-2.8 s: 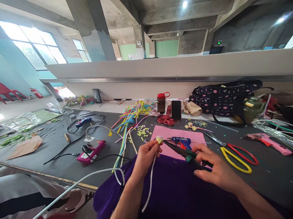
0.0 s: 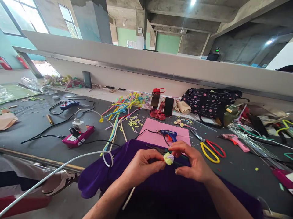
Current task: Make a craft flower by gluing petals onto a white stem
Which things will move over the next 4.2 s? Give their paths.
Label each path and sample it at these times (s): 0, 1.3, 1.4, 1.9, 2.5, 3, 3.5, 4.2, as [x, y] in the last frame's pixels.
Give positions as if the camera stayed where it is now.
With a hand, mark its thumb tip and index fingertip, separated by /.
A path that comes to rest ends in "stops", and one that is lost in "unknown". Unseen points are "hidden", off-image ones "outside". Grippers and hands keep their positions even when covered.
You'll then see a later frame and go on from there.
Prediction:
yellow craft flower on white stem: [168, 159] [155, 153] [155, 153] [150, 149] [160, 133] [157, 134] [161, 141] [162, 142]
left hand: [165, 165]/[168, 165] [155, 159]/[153, 161] [155, 159]/[153, 161] [149, 154]/[148, 157] [160, 138]/[159, 140] [157, 137]/[157, 141] [157, 143]/[161, 144] [157, 144]/[161, 143]
right hand: [177, 172]/[172, 151] [195, 145]/[197, 151] [196, 143]/[197, 150] [182, 151]/[177, 152] [188, 147]/[188, 152] [207, 143]/[207, 146] [204, 146]/[206, 143] [214, 151]/[214, 144]

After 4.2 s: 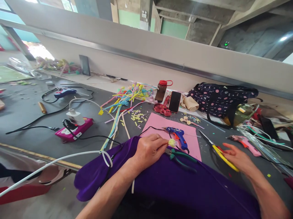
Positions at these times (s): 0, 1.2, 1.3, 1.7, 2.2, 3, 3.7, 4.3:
scissors with red and yellow handles: [218, 150] [198, 156] [195, 158] [195, 156] [196, 155] [198, 155] [198, 155] [201, 154]
right hand: [223, 153]/[222, 145] [194, 166]/[190, 146] [192, 167]/[188, 146] [189, 167]/[186, 145] [189, 167]/[185, 145] [191, 169]/[186, 148] [189, 168]/[185, 148] [191, 164]/[188, 145]

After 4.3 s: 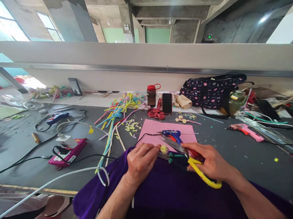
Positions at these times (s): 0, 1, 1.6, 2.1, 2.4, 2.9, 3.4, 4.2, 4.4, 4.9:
left hand: [157, 151]/[161, 149] [156, 152]/[162, 150] [157, 152]/[162, 150] [157, 153]/[163, 151] [159, 153]/[163, 153] [158, 153]/[162, 153] [157, 154]/[162, 154] [158, 154]/[163, 154] [158, 154]/[163, 155] [157, 152]/[162, 153]
right hand: [188, 166]/[182, 147] [187, 172]/[180, 150] [186, 168]/[180, 150] [188, 171]/[181, 151] [188, 171]/[180, 152] [188, 172]/[180, 152] [188, 175]/[180, 154] [188, 175]/[180, 156] [187, 173]/[180, 155] [190, 163]/[184, 144]

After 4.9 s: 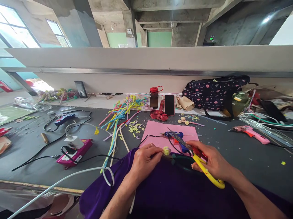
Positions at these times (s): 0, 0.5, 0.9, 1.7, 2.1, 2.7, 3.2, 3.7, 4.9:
yellow craft flower on white stem: [166, 151] [167, 152] [163, 149] [161, 144] [159, 141] [159, 143] [172, 153] [135, 171] [141, 120]
scissors with red and yellow handles: [196, 156] [195, 151] [188, 157] [190, 154] [202, 143] [209, 139] [221, 145] stops
left hand: [161, 153]/[166, 153] [164, 156]/[167, 157] [161, 152]/[162, 155] [160, 148]/[163, 151] [158, 147]/[161, 149] [159, 148]/[161, 151] [167, 157]/[171, 158] [176, 161]/[174, 164] [144, 126]/[146, 126]
right hand: [193, 164]/[187, 145] [191, 155]/[187, 140] [189, 165]/[181, 149] [189, 159]/[185, 142] [201, 144]/[201, 134] [208, 140]/[211, 131] [213, 139]/[213, 132] [174, 156]/[168, 151] [222, 106]/[218, 111]

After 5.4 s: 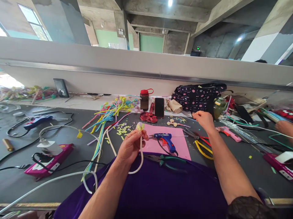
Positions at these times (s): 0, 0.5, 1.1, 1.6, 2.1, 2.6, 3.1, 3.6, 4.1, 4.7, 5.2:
yellow craft flower on white stem: [140, 127] [144, 128] [148, 132] [155, 138] [157, 138] [158, 140] [158, 139] [156, 137] stops
left hand: [142, 133]/[145, 134] [146, 134]/[147, 134] [149, 137]/[152, 140] [155, 142]/[155, 149] [157, 143]/[158, 148] [159, 144]/[159, 150] [157, 143]/[158, 148] [155, 143]/[156, 145] [153, 142]/[157, 142] stops
right hand: [194, 114]/[194, 118] [186, 113]/[186, 114] [159, 129]/[155, 126] [155, 143]/[149, 135] [158, 137]/[154, 133] [158, 137]/[158, 140] [163, 126]/[163, 129] [158, 132]/[156, 134] [159, 131]/[159, 134] [158, 134]/[157, 136] [162, 129]/[162, 132]

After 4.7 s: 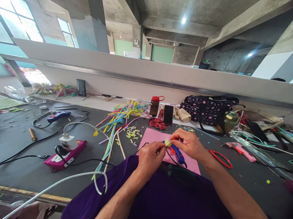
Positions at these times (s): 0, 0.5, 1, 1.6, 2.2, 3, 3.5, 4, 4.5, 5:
yellow craft flower on white stem: [168, 143] [167, 143] [162, 139] [158, 140] [163, 142] [158, 138] [159, 138] [162, 140] [163, 142] [159, 140]
left hand: [165, 148]/[168, 149] [166, 147]/[168, 149] [162, 143]/[165, 147] [157, 146]/[162, 151] [162, 147]/[166, 151] [157, 144]/[161, 146] [161, 145]/[163, 146] [162, 146]/[165, 148] [164, 146]/[166, 150] [161, 145]/[163, 145]
right hand: [172, 141]/[171, 142] [175, 137]/[175, 139] [182, 127]/[181, 129] [184, 128]/[183, 125] [176, 139]/[172, 137] [189, 128]/[184, 127] [187, 127]/[183, 126] [188, 134]/[188, 131] [188, 133]/[189, 130] [179, 130]/[178, 133]

